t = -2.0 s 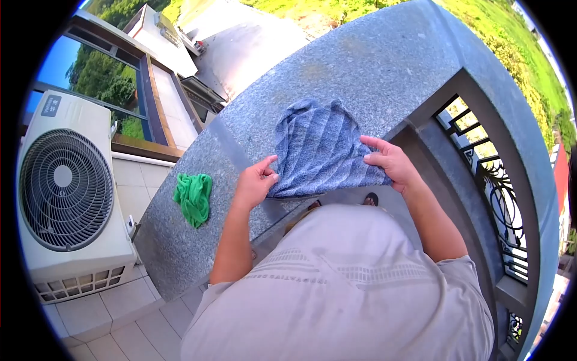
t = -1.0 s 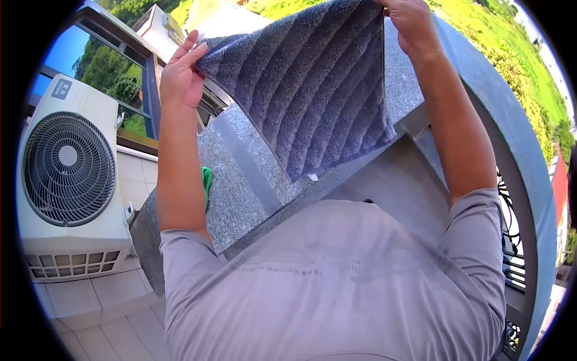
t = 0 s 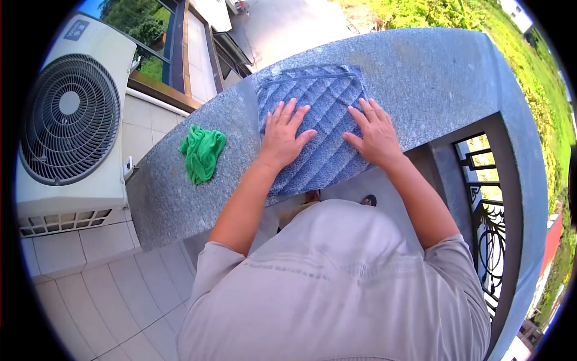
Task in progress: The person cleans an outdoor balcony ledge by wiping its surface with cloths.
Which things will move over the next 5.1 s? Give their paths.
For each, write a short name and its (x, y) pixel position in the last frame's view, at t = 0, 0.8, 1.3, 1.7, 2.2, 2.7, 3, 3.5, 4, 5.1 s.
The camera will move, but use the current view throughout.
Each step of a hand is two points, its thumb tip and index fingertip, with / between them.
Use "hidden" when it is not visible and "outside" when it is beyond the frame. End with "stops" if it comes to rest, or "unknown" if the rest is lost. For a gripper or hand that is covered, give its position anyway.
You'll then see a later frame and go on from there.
blue striped towel: (317, 126) (308, 112) (303, 105) (307, 141) (313, 137) (278, 97) (276, 91) (282, 120) (290, 156) (289, 155)
left hand: (312, 133)/(306, 109) (305, 103)/(297, 84) (304, 103)/(290, 86) (313, 177)/(298, 154) (333, 148)/(297, 127) (289, 75)/(259, 70) (283, 64)/(259, 69) unknown
right hand: (349, 134)/(352, 111) (307, 105)/(311, 81) (311, 109)/(313, 85) (325, 162)/(319, 134) (420, 92)/(428, 78) (421, 93)/(428, 80) (421, 93)/(428, 80) (420, 93)/(427, 80) (453, 102)/(460, 89) (457, 106)/(460, 90)

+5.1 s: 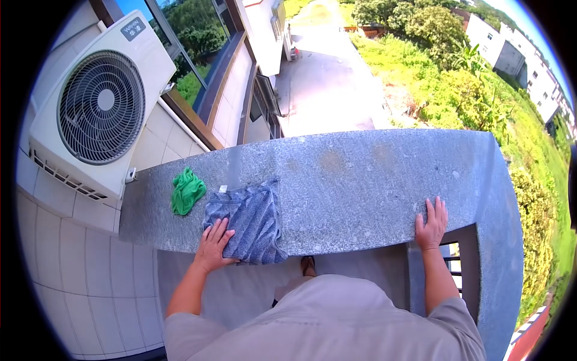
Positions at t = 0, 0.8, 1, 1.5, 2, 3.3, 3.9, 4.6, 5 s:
blue striped towel: (245, 223) (236, 224) (235, 223) (303, 224) (341, 220) (276, 228) (317, 223) (414, 206) (369, 190)
left hand: (233, 260)/(232, 233) (234, 256)/(237, 228) (237, 255)/(238, 225) (323, 256)/(322, 219) (361, 254)/(361, 214) (292, 257)/(296, 227) (312, 247)/(305, 224) (239, 230)/(232, 213) (239, 229)/(233, 212)
right hand: (420, 217)/(429, 200) (421, 216)/(428, 199) (420, 216)/(429, 200) (420, 217)/(429, 200) (420, 216)/(429, 201) (422, 216)/(429, 200) (315, 244)/(311, 224) (411, 189)/(428, 175) (335, 183)/(351, 167)

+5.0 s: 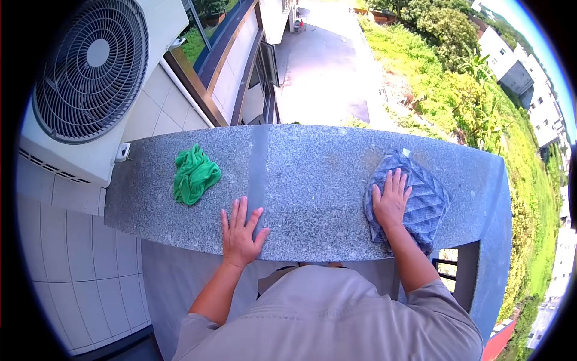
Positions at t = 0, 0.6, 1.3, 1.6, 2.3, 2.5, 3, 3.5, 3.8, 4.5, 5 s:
blue striped towel: (408, 200) (336, 182) (321, 184) (269, 173) (374, 178) (366, 175) (269, 151) (284, 152) (378, 152) (422, 167) (423, 216)
left hand: (266, 230)/(259, 209) (266, 231)/(258, 210) (266, 229)/(258, 209) (267, 230)/(252, 213) (263, 189)/(256, 168) (266, 187)/(258, 166) (266, 188)/(242, 162) (262, 188)/(245, 164) (260, 188)/(246, 166) (236, 179)/(221, 161) (216, 164)/(196, 151)
right hand: (375, 187)/(391, 172) (286, 198)/(285, 170) (300, 186)/(305, 166) (238, 176)/(239, 155) (378, 168)/(396, 152) (345, 167)/(360, 146) (238, 143)/(239, 125) (277, 133)/(291, 126) (379, 133)/(390, 131) (417, 174)/(427, 159) (415, 242)/(424, 217)

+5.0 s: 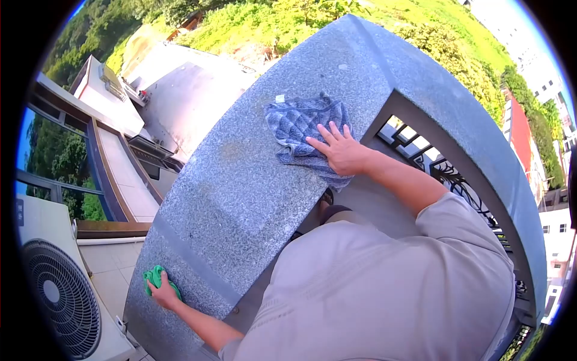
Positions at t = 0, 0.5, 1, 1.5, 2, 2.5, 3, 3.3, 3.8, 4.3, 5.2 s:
blue striped towel: (308, 137) (318, 128) (374, 73) (340, 67) (330, 61) (263, 95) (241, 118) (253, 113) (330, 46) (347, 32) (349, 54)
green cloth: (159, 282) (203, 169) (205, 152) (204, 152) (202, 151) (202, 148) (195, 152) (202, 148) (203, 148) (203, 148) (200, 152)
left hand: (162, 270)/(147, 276) (216, 165)/(192, 158) (220, 143)/(196, 142) (218, 146)/(196, 142) (219, 143)/(196, 140) (220, 144)/(197, 140) (216, 147)/(196, 142) (217, 148)/(196, 143) (215, 149)/(195, 143) (217, 149)/(196, 143) (217, 144)/(195, 143)
right hand: (327, 161)/(310, 138) (334, 150)/(323, 134) (357, 77)/(359, 61) (337, 56)/(340, 45) (313, 70)/(313, 59) (237, 106)/(226, 98) (221, 139)/(209, 125) (240, 118)/(228, 103) (321, 39)/(315, 30) (341, 22)/(343, 16) (349, 54)/(343, 46)

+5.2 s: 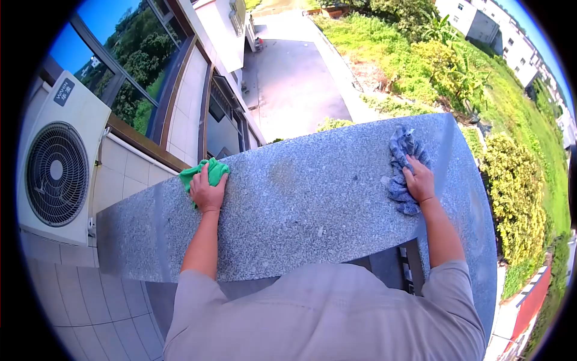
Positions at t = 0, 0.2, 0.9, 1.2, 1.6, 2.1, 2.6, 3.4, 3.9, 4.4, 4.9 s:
blue striped towel: (406, 170) (376, 204) (256, 271) (333, 254) (413, 225) (440, 264) (426, 244) (440, 255) (435, 275) (444, 305) (441, 326)
green cloth: (206, 174) (201, 180) (201, 192) (212, 219) (282, 281) stops
left hand: (225, 175)/(207, 163) (226, 175)/(207, 163) (225, 177)/(208, 165) (229, 214)/(212, 197) (297, 248)/(290, 229) (428, 278)/(443, 260) (421, 232)/(428, 226) (421, 262)/(447, 247) (417, 277)/(446, 273) (420, 320)/(451, 300) (429, 320)/(447, 321)
right hand: (405, 169)/(407, 156) (381, 209)/(380, 197) (270, 286)/(249, 286) (349, 270)/(332, 263) (411, 238)/(417, 226) (436, 284)/(442, 276) (453, 356)/(460, 360) (448, 358)/outside stops

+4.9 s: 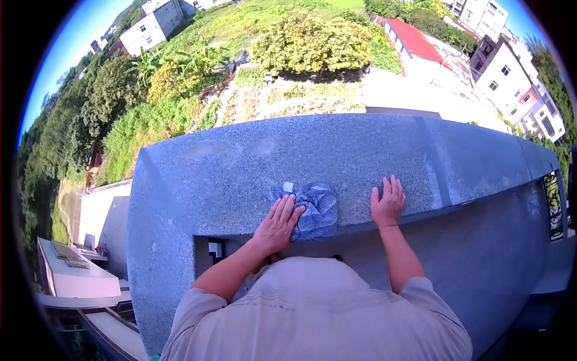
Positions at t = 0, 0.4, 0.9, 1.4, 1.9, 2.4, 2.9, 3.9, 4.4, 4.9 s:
blue striped towel: (305, 211) (220, 219) (228, 218) (316, 212) (280, 216) (222, 218) (222, 218) (247, 211) (222, 214) (249, 213)
left hand: (290, 227)/(298, 205) (198, 232)/(196, 212) (234, 231)/(218, 205) (312, 223)/(315, 193) (248, 228)/(256, 213) (204, 237)/(194, 213) (218, 234)/(211, 211) (219, 231)/(222, 211) (206, 230)/(197, 210) (256, 224)/(251, 204)
right hand: (376, 190)/(386, 179) (395, 190)/(405, 179) (410, 192)/(417, 183) (409, 193)/(417, 183) (410, 193)/(417, 183) (411, 194)/(418, 183) (411, 195)/(418, 183) (416, 191)/(419, 181) stops

